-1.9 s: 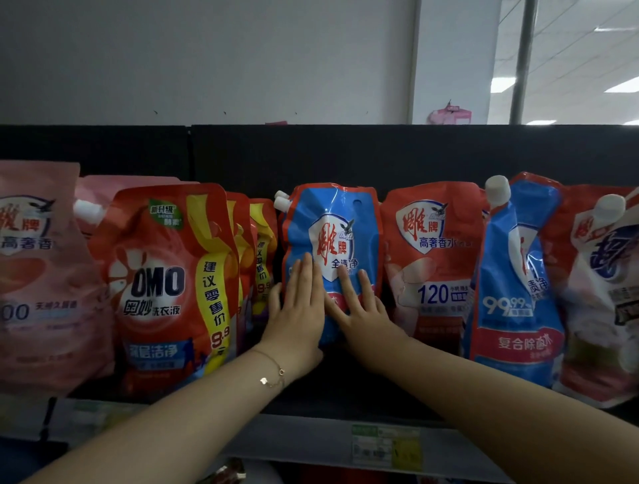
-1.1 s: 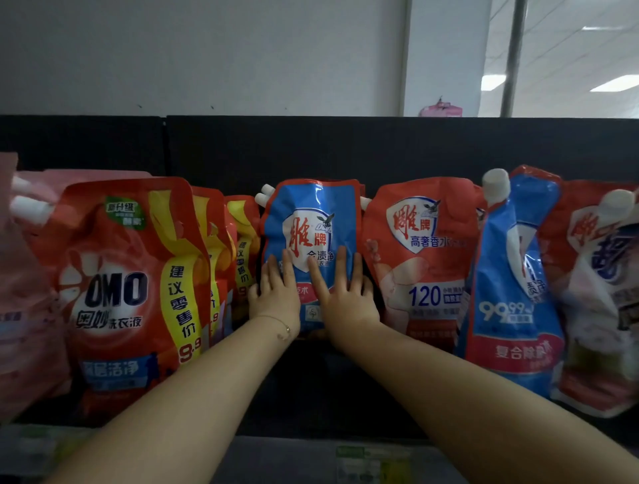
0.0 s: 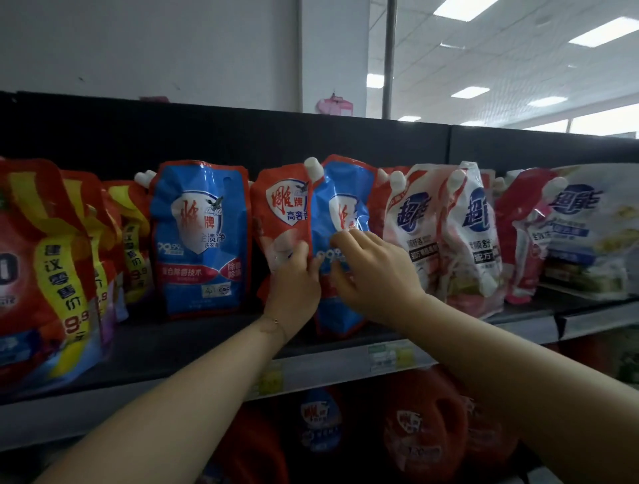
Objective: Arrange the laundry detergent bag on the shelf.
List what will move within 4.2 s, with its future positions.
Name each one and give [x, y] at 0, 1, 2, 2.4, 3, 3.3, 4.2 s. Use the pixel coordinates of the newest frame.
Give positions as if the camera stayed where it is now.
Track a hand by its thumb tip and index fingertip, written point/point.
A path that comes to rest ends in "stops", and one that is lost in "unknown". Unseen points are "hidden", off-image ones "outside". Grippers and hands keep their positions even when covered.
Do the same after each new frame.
blue detergent pouch with red trim: [341, 245] [202, 247] [188, 243] stops
red 120 detergent pouch: [283, 225] [283, 225] [283, 225] [283, 225] [305, 234] [314, 232] [346, 230]
red 120 detergent pouch: hidden [354, 228] [354, 228] [354, 228] [354, 228] [354, 228] [297, 253]
left hand: [316, 253]/[317, 261] [199, 332]/[185, 242] [251, 302]/[251, 270] [310, 292]/[291, 258] [314, 267]/[289, 255] [320, 264]/[299, 251] [304, 250]/[308, 250]
right hand: [335, 258]/[337, 252] [210, 315]/[222, 236] [282, 307]/[282, 282] [348, 302]/[345, 287] [360, 301]/[357, 290] [338, 293]/[338, 252] [321, 288]/[327, 230]

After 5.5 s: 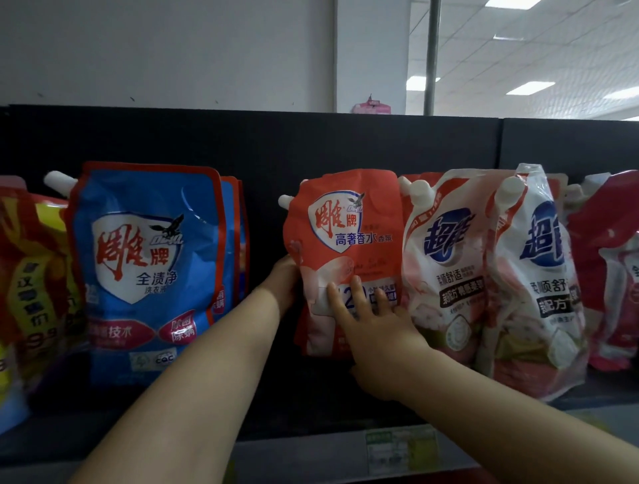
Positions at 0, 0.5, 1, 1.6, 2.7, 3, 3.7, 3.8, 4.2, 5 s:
red 120 detergent pouch: [347, 259] [321, 262] [305, 257] [296, 252] [300, 256] stops
red 120 detergent pouch: [302, 269] [269, 248] [251, 237] hidden hidden hidden hidden hidden hidden hidden
red 120 detergent pouch: [409, 236] [409, 236] [409, 236] [409, 236] [409, 236] [409, 236] [436, 246] [436, 248] [431, 258] [348, 271]
white and pink detergent pouch: [534, 282] [534, 282] [534, 282] [534, 282] [546, 270] [578, 273] [578, 267] [580, 269] [577, 270] [572, 281]
white and pink detergent pouch: [447, 264] [447, 264] [447, 264] [447, 264] [469, 271] [504, 272] [503, 273] [501, 273] [499, 272] [491, 264]
left hand: [313, 250]/[325, 259] [267, 254]/[270, 258] [269, 272]/[249, 268] [275, 295]/[275, 250] [439, 371]/[445, 326] [473, 369]/[479, 319] [418, 263]/[403, 263] [421, 264]/[408, 266] [407, 270]/[410, 280] [297, 280]/[298, 280]
right hand: [347, 363]/[330, 280] [330, 333]/[311, 276] [307, 312]/[288, 272] [299, 318]/[293, 272] [414, 342]/[410, 311] [444, 328]/[440, 306] [452, 327]/[449, 305] [453, 325]/[451, 300] [455, 318]/[463, 305] [380, 370]/[378, 283]

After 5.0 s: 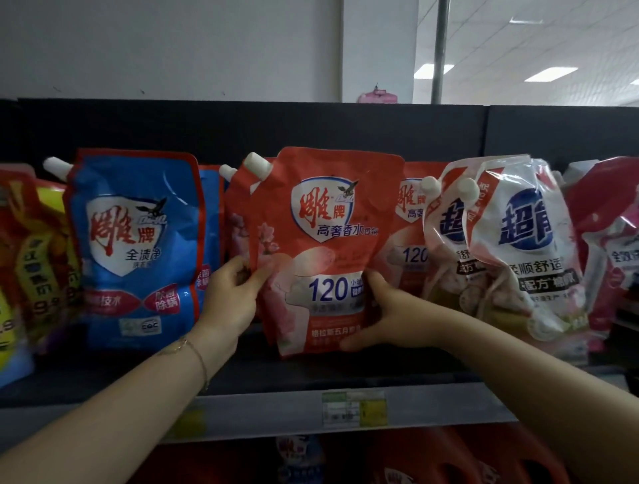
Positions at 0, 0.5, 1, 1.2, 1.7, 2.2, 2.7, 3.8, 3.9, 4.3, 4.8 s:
red 120 detergent pouch: [321, 251] [288, 248] [285, 245] stops
red 120 detergent pouch: [414, 230] [414, 230] [414, 230] [414, 230] [414, 230] [414, 230] [414, 230] [415, 234] [419, 237] [396, 252] [332, 255]
white and pink detergent pouch: [527, 257] [527, 257] [527, 257] [527, 257] [527, 257] [527, 257] [527, 257] [520, 255] [519, 254] [515, 254] [512, 257]
white and pink detergent pouch: [449, 239] [449, 239] [449, 239] [449, 239] [449, 239] [449, 239] [449, 239] [447, 229] [448, 231] [444, 234] [447, 262]
left hand: [270, 258]/[271, 257] [294, 335]/[277, 237] [286, 333]/[256, 229] [287, 338]/[260, 224] [285, 334]/[240, 222] [313, 302]/[306, 275] [394, 273]/[383, 252] [391, 247]/[389, 251] [396, 250]/[395, 254] [361, 263]/[353, 273] [272, 270]/[269, 274]
right hand: [342, 339]/[350, 264] [288, 315]/[315, 273] [298, 327]/[310, 234] [295, 337]/[290, 243] [303, 338]/[304, 233] [327, 310]/[318, 271] [395, 300]/[393, 274] [436, 289]/[434, 278] [436, 287]/[437, 277] [435, 283]/[435, 278] [393, 279]/[386, 259]

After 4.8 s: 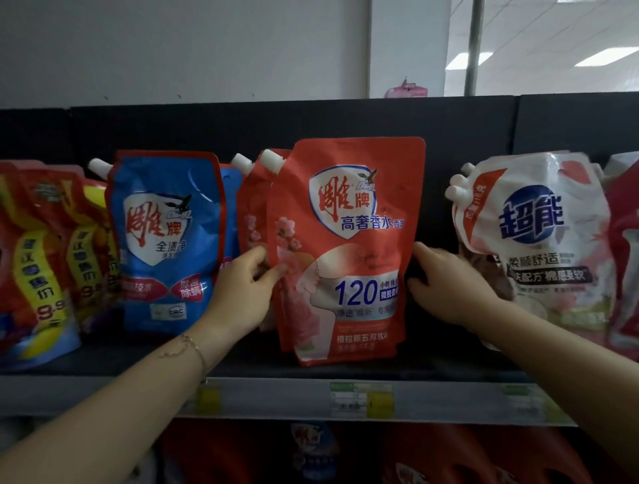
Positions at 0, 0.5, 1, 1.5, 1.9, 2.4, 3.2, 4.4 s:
red 120 detergent pouch: [344, 250] [303, 253] [299, 245] [285, 247] [287, 246] [291, 251] stops
white and pink detergent pouch: [539, 250] [539, 250] [539, 250] [539, 250] [539, 250] [554, 250] [529, 254] [405, 247]
left hand: [286, 263]/[283, 267] [249, 271]/[229, 254] [301, 347]/[254, 254] [292, 348]/[244, 250] [288, 324]/[260, 265] [455, 307]/[440, 260] [499, 262]/[505, 263] [435, 299]/[402, 265]
right hand: [407, 276]/[400, 255] [354, 274]/[363, 250] [275, 335]/[360, 252] [262, 330]/[339, 243] [316, 318]/[336, 256] [498, 324]/[488, 283] [547, 324]/[564, 242] [427, 297]/[415, 229]

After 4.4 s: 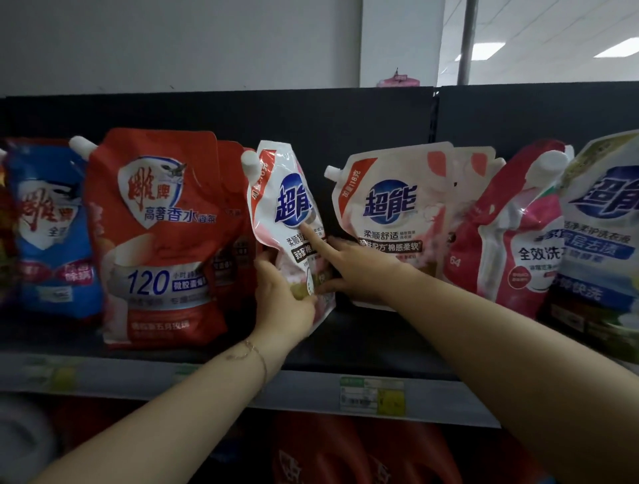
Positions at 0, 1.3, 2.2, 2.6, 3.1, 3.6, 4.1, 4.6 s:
white and pink detergent pouch: [290, 237] [318, 222] [319, 216] [316, 217] [316, 217] [316, 217] hidden hidden
white and pink detergent pouch: [394, 225] [394, 225] [394, 225] [394, 225] [399, 227] [396, 228] [320, 225] [318, 222]
left hand: [316, 291]/[282, 256] [325, 253]/[307, 205] [323, 255]/[322, 219] [316, 247]/[324, 235] [375, 238]/[383, 234] [359, 236]/[363, 251] [275, 230]/[269, 213] [317, 249]/[320, 218]
right hand: [316, 288]/[302, 221] [338, 257]/[331, 235] [328, 261]/[337, 216] [325, 258]/[316, 240] [387, 268]/[388, 248] [376, 278]/[385, 234] [340, 283]/[315, 236] [334, 289]/[313, 238]

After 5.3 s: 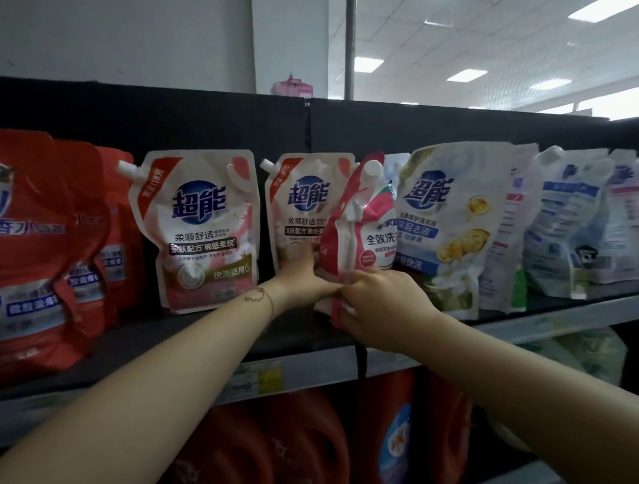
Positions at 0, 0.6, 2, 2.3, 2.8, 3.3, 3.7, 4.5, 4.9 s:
white and pink detergent pouch: [305, 220] [305, 220] [311, 216] [314, 220] [276, 235] [226, 237] [223, 238] [216, 240] [212, 238]
magenta detergent pouch: [359, 234] [368, 239] [374, 236] [373, 234] [377, 233] [380, 226] [376, 235] stops
left hand: [352, 283]/[334, 250] [360, 284]/[345, 249] [331, 244]/[307, 241] [331, 259]/[309, 248] [281, 274]/[259, 262] [219, 273]/[174, 236] [229, 296]/[186, 232] [180, 238]/[190, 233] [145, 233]/[153, 249]
right hand: [333, 301]/[341, 300] [351, 266]/[377, 249] [386, 261]/[401, 224] [383, 267]/[401, 227] [383, 267]/[402, 229] [358, 271]/[371, 231] [254, 302]/[245, 240] [232, 305]/[251, 215] [229, 302]/[253, 211]

